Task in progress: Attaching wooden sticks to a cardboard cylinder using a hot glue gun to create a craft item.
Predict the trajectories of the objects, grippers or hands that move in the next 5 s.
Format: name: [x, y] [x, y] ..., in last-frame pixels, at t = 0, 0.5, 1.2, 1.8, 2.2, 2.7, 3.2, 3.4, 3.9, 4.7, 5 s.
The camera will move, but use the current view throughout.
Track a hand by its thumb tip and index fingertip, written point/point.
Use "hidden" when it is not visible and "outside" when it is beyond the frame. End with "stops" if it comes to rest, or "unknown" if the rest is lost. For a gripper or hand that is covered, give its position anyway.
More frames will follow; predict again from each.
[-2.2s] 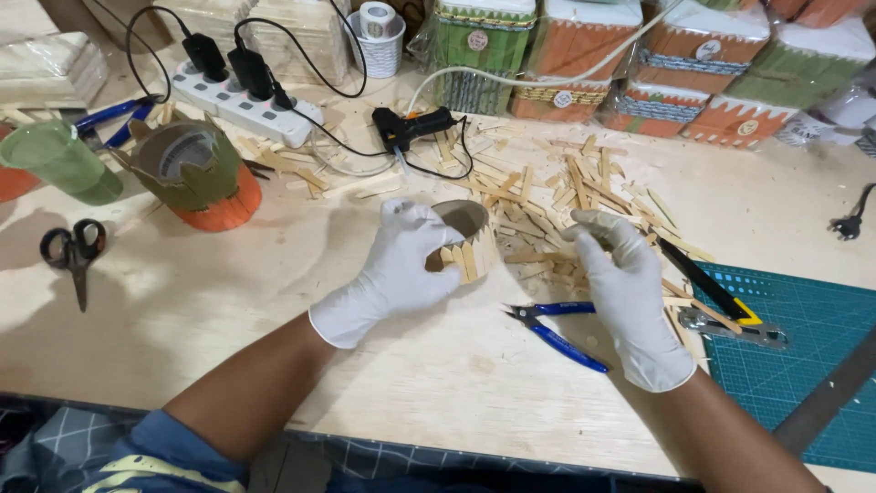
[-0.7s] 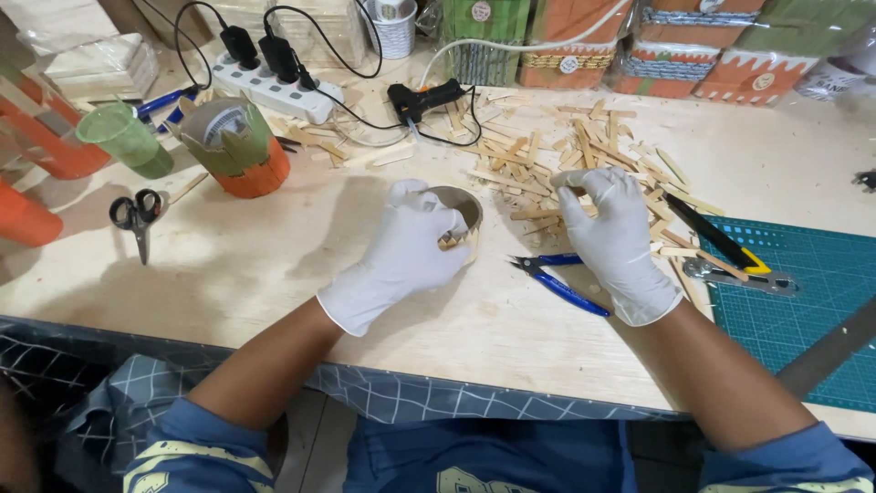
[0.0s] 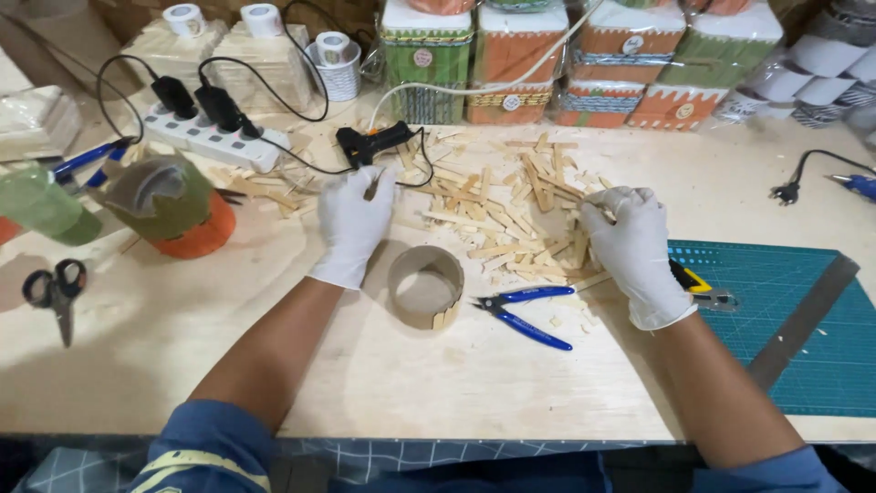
cardboard cylinder partly covered with sticks: [426, 286] [426, 286] [426, 286] [426, 286] [426, 286] [426, 286] [426, 286] [455, 278] [433, 280] [483, 242] [473, 243]
pale wooden craft stick: hidden hidden [458, 191] [494, 221] [495, 242] [510, 212] [518, 215] [543, 199] [542, 211] [504, 233] [494, 237]
left hand: [392, 174]/[387, 172] [432, 212]/[442, 201] [428, 206]/[430, 202] [452, 235]/[455, 224] [465, 251]/[466, 236] [451, 201]/[447, 216] [507, 306]/[461, 283] [490, 332]/[457, 302] [439, 315]/[441, 288] [481, 272]/[477, 242] [476, 276]/[484, 252]
right hand: [583, 209]/[588, 204] [563, 216]/[569, 215] [563, 219]/[568, 218] [505, 233]/[499, 199] [481, 242]/[479, 237] [531, 226]/[516, 215] [538, 221]/[532, 229] [562, 217]/[554, 206] [568, 220]/[561, 216] [526, 242]/[525, 248] [504, 250]/[507, 252]

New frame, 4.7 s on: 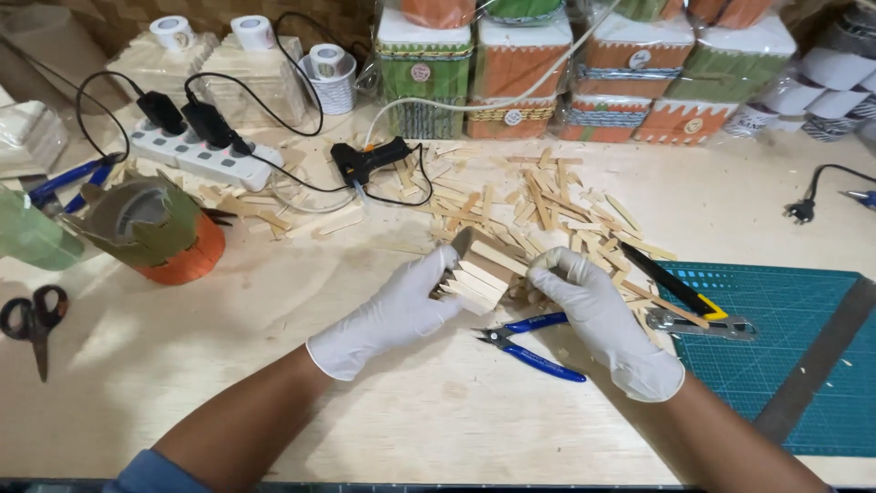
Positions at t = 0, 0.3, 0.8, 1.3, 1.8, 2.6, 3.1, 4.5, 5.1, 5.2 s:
cardboard cylinder partly covered with sticks: [482, 271] [471, 275] [470, 271] [468, 269] [467, 270] [464, 272] [466, 270] [455, 245] [398, 208] [395, 205]
pale wooden craft stick: [504, 260] [494, 267] [487, 281] [484, 284] [482, 287] [481, 288] [480, 287] [482, 261] [429, 212] [426, 210]
left hand: [479, 303]/[475, 271] [474, 310]/[482, 283] [466, 309]/[484, 281] [464, 305]/[483, 273] [462, 303]/[477, 282] [464, 296]/[479, 277] [463, 296]/[478, 279] [446, 261]/[452, 254] [390, 229]/[392, 204] [387, 230]/[384, 209]
right hand: [527, 270]/[526, 277] [505, 281]/[508, 283] [523, 293]/[527, 301] [521, 293]/[522, 295] [518, 303]/[514, 292] [517, 301]/[513, 290] [518, 300]/[514, 291] [513, 305]/[528, 254] [518, 360]/[533, 301] [518, 359]/[558, 315]

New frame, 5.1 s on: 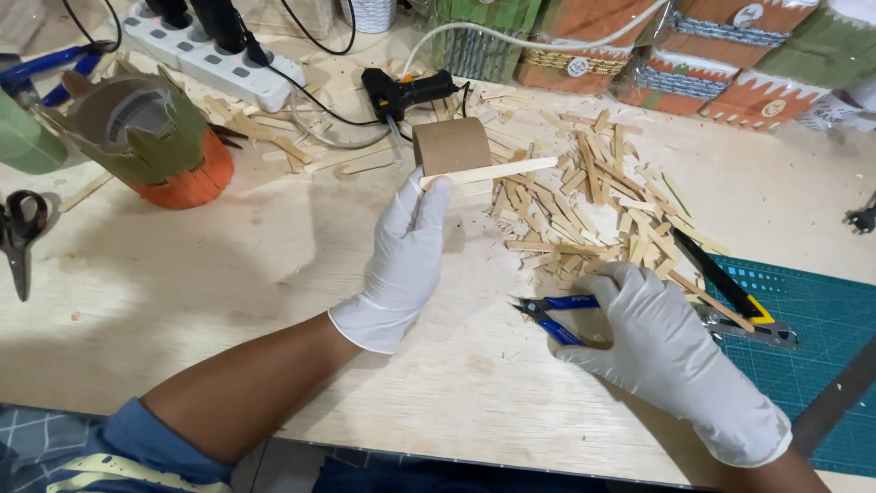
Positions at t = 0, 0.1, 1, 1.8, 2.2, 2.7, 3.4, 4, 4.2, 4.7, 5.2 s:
cardboard cylinder partly covered with sticks: [453, 160] [447, 157] [476, 187] [492, 205] [494, 207] [497, 211] [496, 208] [461, 253] [453, 227] stops
pale wooden craft stick: [490, 171] [485, 167] [515, 206] [530, 228] [532, 232] [535, 234] [545, 225] [566, 214] [572, 217] [558, 239] [568, 251]
blue-handled flush cutters: [550, 315] [550, 314] [607, 258] [547, 282] [548, 281] [550, 284] [561, 270] [583, 262] [589, 264] [569, 286] [573, 302]
left hand: [443, 185]/[445, 155] [437, 185]/[433, 159] [465, 215]/[471, 183] [478, 237]/[488, 209] [481, 240]/[488, 216] [486, 243]/[498, 218] [488, 245]/[488, 204] [515, 299]/[465, 287] [524, 201]/[500, 177] [535, 246]/[540, 238] [529, 270]/[555, 277]
right hand: [556, 346]/[580, 285] [554, 344]/[604, 303] [631, 272]/[563, 265] [563, 306]/[544, 326] [562, 306]/[548, 318] [557, 310]/[542, 316] [570, 293]/[560, 301] [590, 286]/[579, 287] [599, 291]/[588, 300] [579, 309]/[585, 293] [590, 326]/[567, 298]

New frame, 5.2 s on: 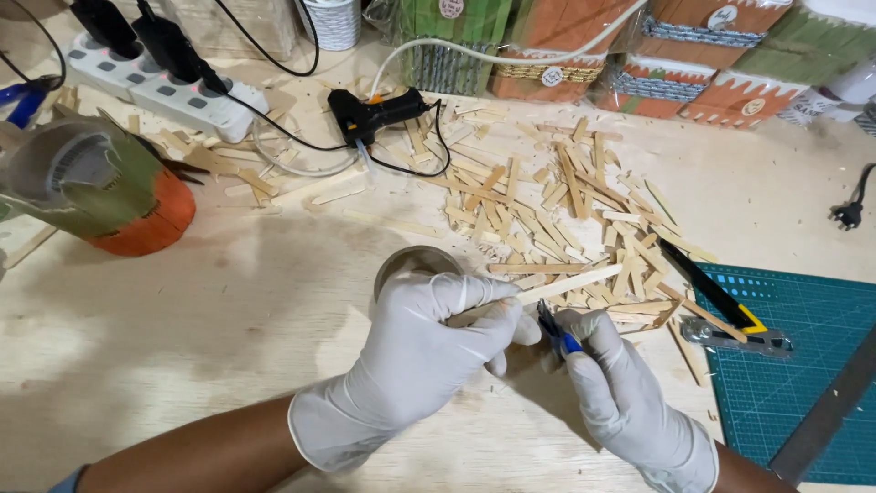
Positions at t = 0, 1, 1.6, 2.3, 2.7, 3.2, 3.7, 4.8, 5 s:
pale wooden craft stick: [547, 290] [552, 300] [553, 302] [549, 314] [549, 312] [548, 295] [546, 309] stops
left hand: [507, 312]/[535, 318] [524, 318]/[536, 326] [520, 320]/[535, 323] [523, 328]/[536, 345] [520, 325]/[534, 349] [517, 312]/[532, 322] [520, 319]/[531, 335] stops
right hand: [577, 360]/[552, 327] [579, 365]/[550, 333] [578, 365]/[577, 339] [564, 358]/[564, 366] [558, 349]/[560, 356] [562, 355]/[559, 317] [562, 350]/[554, 325] [569, 357]/[552, 331] [562, 355]/[553, 337]

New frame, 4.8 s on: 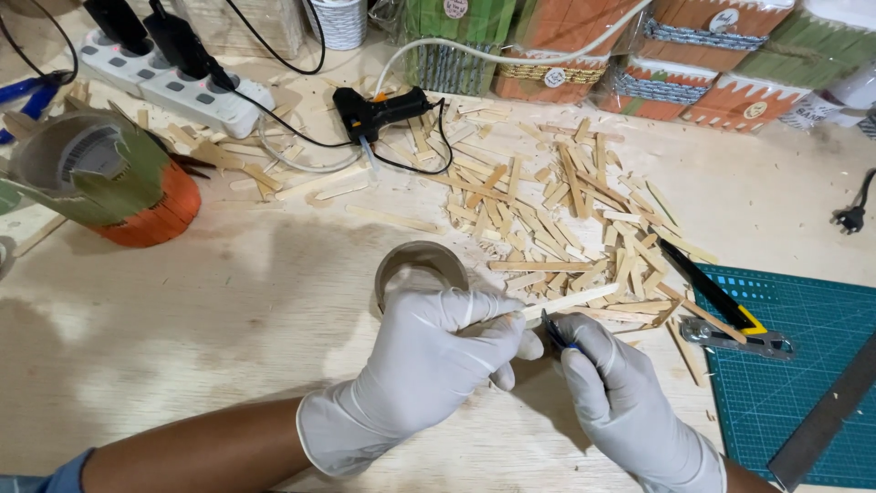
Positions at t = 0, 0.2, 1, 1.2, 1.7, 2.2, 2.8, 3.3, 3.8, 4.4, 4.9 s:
pale wooden craft stick: [547, 307] [545, 307] [550, 315] [544, 304] [541, 295] [546, 303] [544, 306] [547, 308] [544, 314] [526, 326] [522, 336]
blue-handled flush cutters: [558, 338] [560, 338] [570, 348] [567, 346] [567, 341] [565, 340] [567, 345] [572, 350] [569, 354] [572, 355] [600, 334]
left hand: [518, 322]/[531, 333] [520, 321]/[529, 329] [522, 330]/[535, 335] [517, 317]/[529, 330] [513, 306]/[527, 318] [519, 315]/[530, 327] [518, 317]/[530, 327] [515, 325]/[528, 348] [516, 331]/[529, 347] [521, 328]/[534, 346] [524, 345]/[525, 367]
right hand: [570, 355]/[553, 330] [562, 353]/[554, 336] [548, 348]/[567, 364] [544, 354]/[562, 323] [552, 349]/[570, 338] [553, 348]/[564, 350] [549, 350]/[536, 343] [554, 356]/[544, 368] [551, 356]/[550, 359] [544, 343]/[557, 367] [556, 344]/[553, 333]

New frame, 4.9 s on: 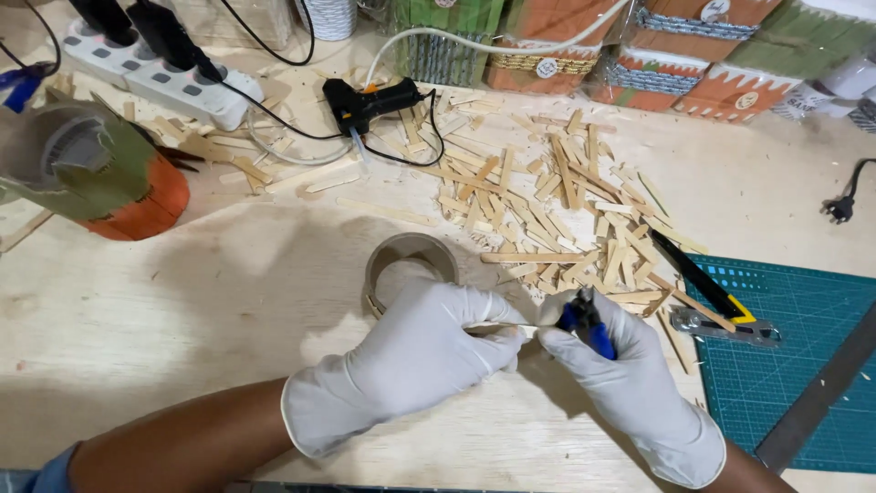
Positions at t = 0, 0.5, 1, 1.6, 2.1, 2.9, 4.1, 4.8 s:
pale wooden craft stick: [509, 327] [532, 316] [517, 348] [516, 301] [508, 293] [501, 274] [510, 308] [504, 347]
blue-handled flush cutters: [589, 325] [577, 316] [558, 348] stops
black and yellow utility knife: [699, 277] [699, 277] [699, 277] [694, 278] [716, 244] [566, 293] [556, 324] [551, 334]
left hand: [511, 335]/[511, 357] [536, 323]/[533, 341] [513, 356]/[508, 369] [513, 321]/[524, 316] [502, 308]/[511, 313] [493, 292]/[507, 300] [504, 311]/[516, 340] [500, 338]/[506, 361]
right hand: [544, 335]/[541, 324] [553, 340]/[543, 330] [548, 384]/[564, 321] [704, 299]/[720, 286] [722, 273]/[716, 257] [578, 312]/[580, 299] [575, 332]/[576, 317] [568, 342]/[577, 325]

